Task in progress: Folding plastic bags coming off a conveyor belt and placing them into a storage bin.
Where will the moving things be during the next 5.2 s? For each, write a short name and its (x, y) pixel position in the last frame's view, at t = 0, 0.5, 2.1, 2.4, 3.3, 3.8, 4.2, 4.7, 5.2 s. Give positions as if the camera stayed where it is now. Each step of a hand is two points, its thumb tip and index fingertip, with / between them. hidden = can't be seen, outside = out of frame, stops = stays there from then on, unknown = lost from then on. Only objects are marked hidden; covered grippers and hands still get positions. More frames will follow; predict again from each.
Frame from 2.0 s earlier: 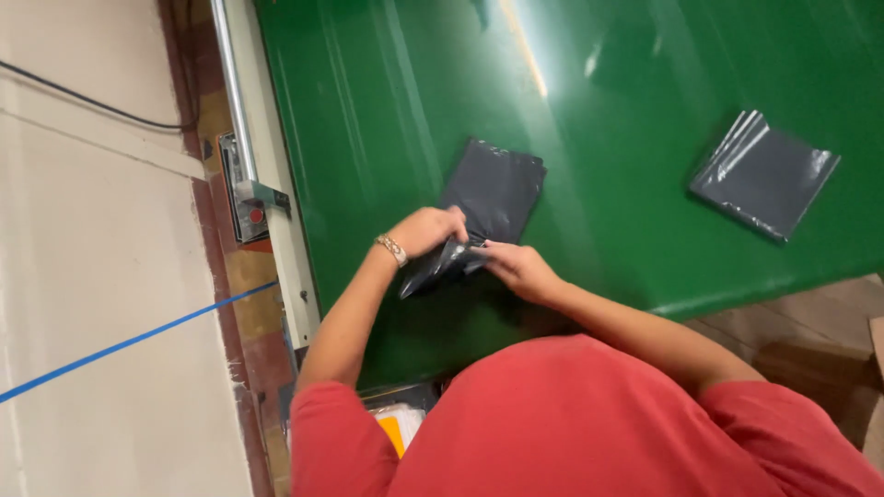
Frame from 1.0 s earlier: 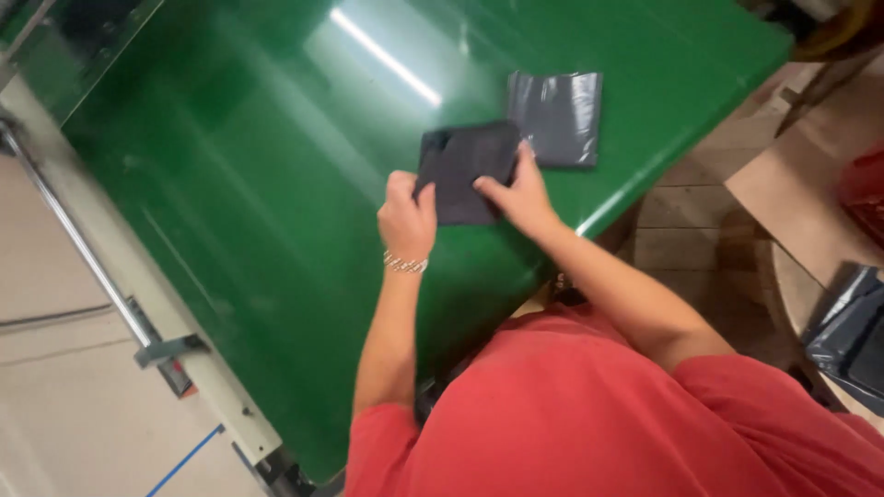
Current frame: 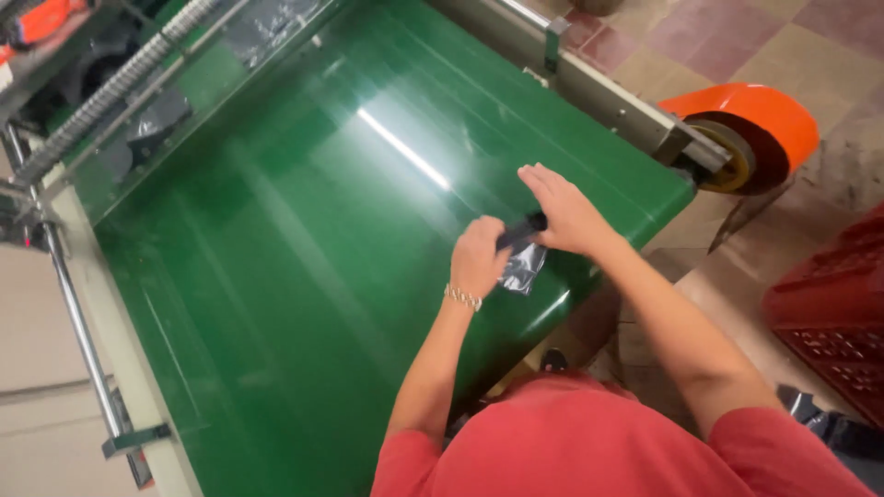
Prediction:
black plastic bag: (522, 253) (730, 331) outside hidden hidden hidden hidden hidden hidden
black plastic bag: hidden hidden hidden hidden hidden hidden (243, 115) (243, 115) (462, 240)
left hand: (508, 247)/(500, 231) (626, 313)/(617, 283) (623, 307)/(624, 299) (602, 308)/(604, 306) (423, 387)/(418, 380) (373, 449)/(363, 433) (359, 450)/(352, 436) (453, 411)/(430, 382) (501, 379)/(497, 328)
right hand: (534, 245)/(522, 176) (785, 346)/(787, 340) outside outside unknown

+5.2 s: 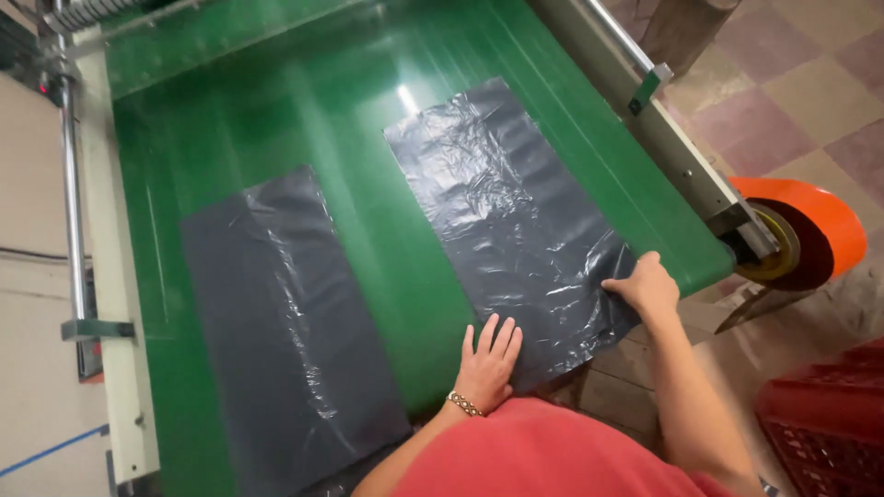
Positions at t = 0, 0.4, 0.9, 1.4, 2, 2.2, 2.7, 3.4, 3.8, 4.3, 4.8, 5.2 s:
black plastic bag: (514, 235) (517, 225) (507, 254) (490, 230) (473, 226) (489, 239) (495, 247) (501, 252) (517, 251) (545, 246) (541, 230) (541, 244)
left hand: (503, 382)/(519, 331) (519, 348)/(520, 348) (481, 333)/(472, 331) (412, 208)/(399, 207) (509, 234)/(489, 205) (426, 229)/(451, 228) (440, 294)/(405, 265) (453, 322)/(455, 316) (493, 333)/(490, 333) (507, 237)/(495, 243) (494, 241)/(490, 238) (356, 467)/(333, 428)
right hand: (603, 283)/(644, 273) (618, 281)/(636, 259) (652, 260)/(609, 253) (511, 171)/(530, 155) (504, 169)/(506, 160) (535, 189)/(526, 181) (583, 230)/(555, 211) (584, 247)/(572, 249) (516, 316)/(495, 286) (572, 260)/(566, 262) (505, 255)/(494, 232) (420, 427)/(370, 386)

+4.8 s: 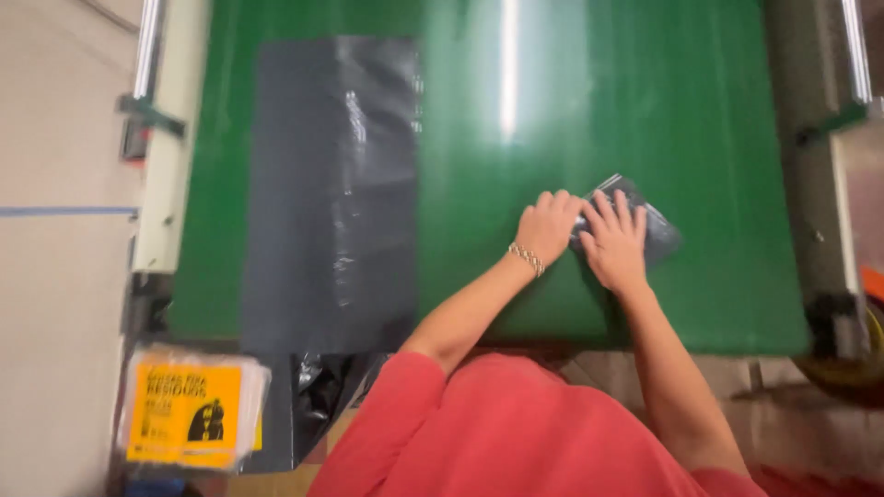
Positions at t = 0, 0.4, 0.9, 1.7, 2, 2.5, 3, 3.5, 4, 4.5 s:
black plastic bag: (628, 224) (617, 237) stops
black plastic bag: (334, 196) (328, 200) (326, 164) (361, 129) (355, 125) (344, 156) (335, 160) (338, 158) (381, 207) (381, 195)
left hand: (579, 213)/(576, 207) (350, 356)/(348, 315) (237, 262)/(249, 247) (276, 62)/(268, 58) (339, 115)/(336, 109) (237, 112)/(272, 122) (324, 156)/(321, 124) (267, 190)/(266, 192) (320, 156)/(344, 212) (337, 170)/(324, 179)
right hand: (582, 232)/(584, 204) (423, 350)/(396, 294) (386, 276)/(382, 263) (381, 59)/(398, 21) (389, 67)/(405, 56) (374, 155)/(362, 150) (293, 152)/(310, 109) (308, 211)/(294, 156) (375, 262)/(370, 258) (393, 207)/(391, 222)

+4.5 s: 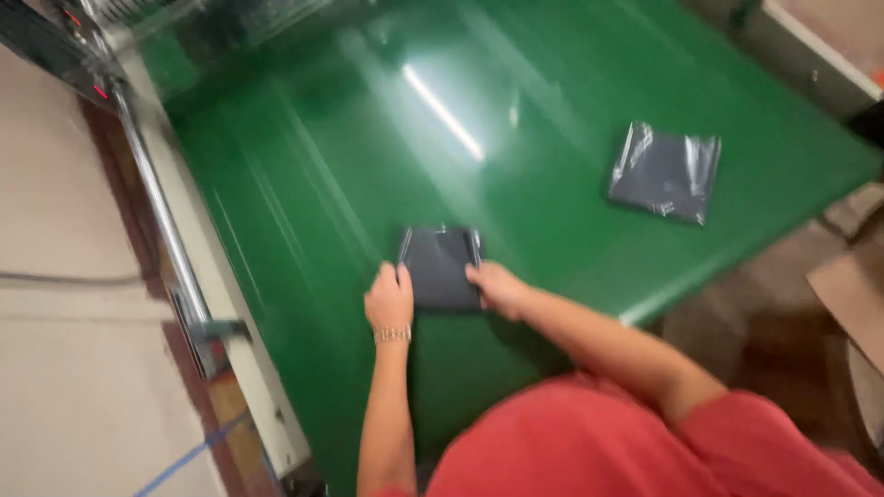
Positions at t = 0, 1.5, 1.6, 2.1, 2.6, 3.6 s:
black plastic bag: (441, 268) (683, 167) (682, 165) (879, 227) outside outside
left hand: (402, 267)/(395, 282) (668, 144)/(630, 142) (666, 143)/(633, 140) (866, 210)/outside outside (865, 238)/(866, 234)
right hand: (463, 268)/(467, 283) (718, 171)/(749, 131) (715, 169)/(748, 128) outside/(878, 185) outside outside

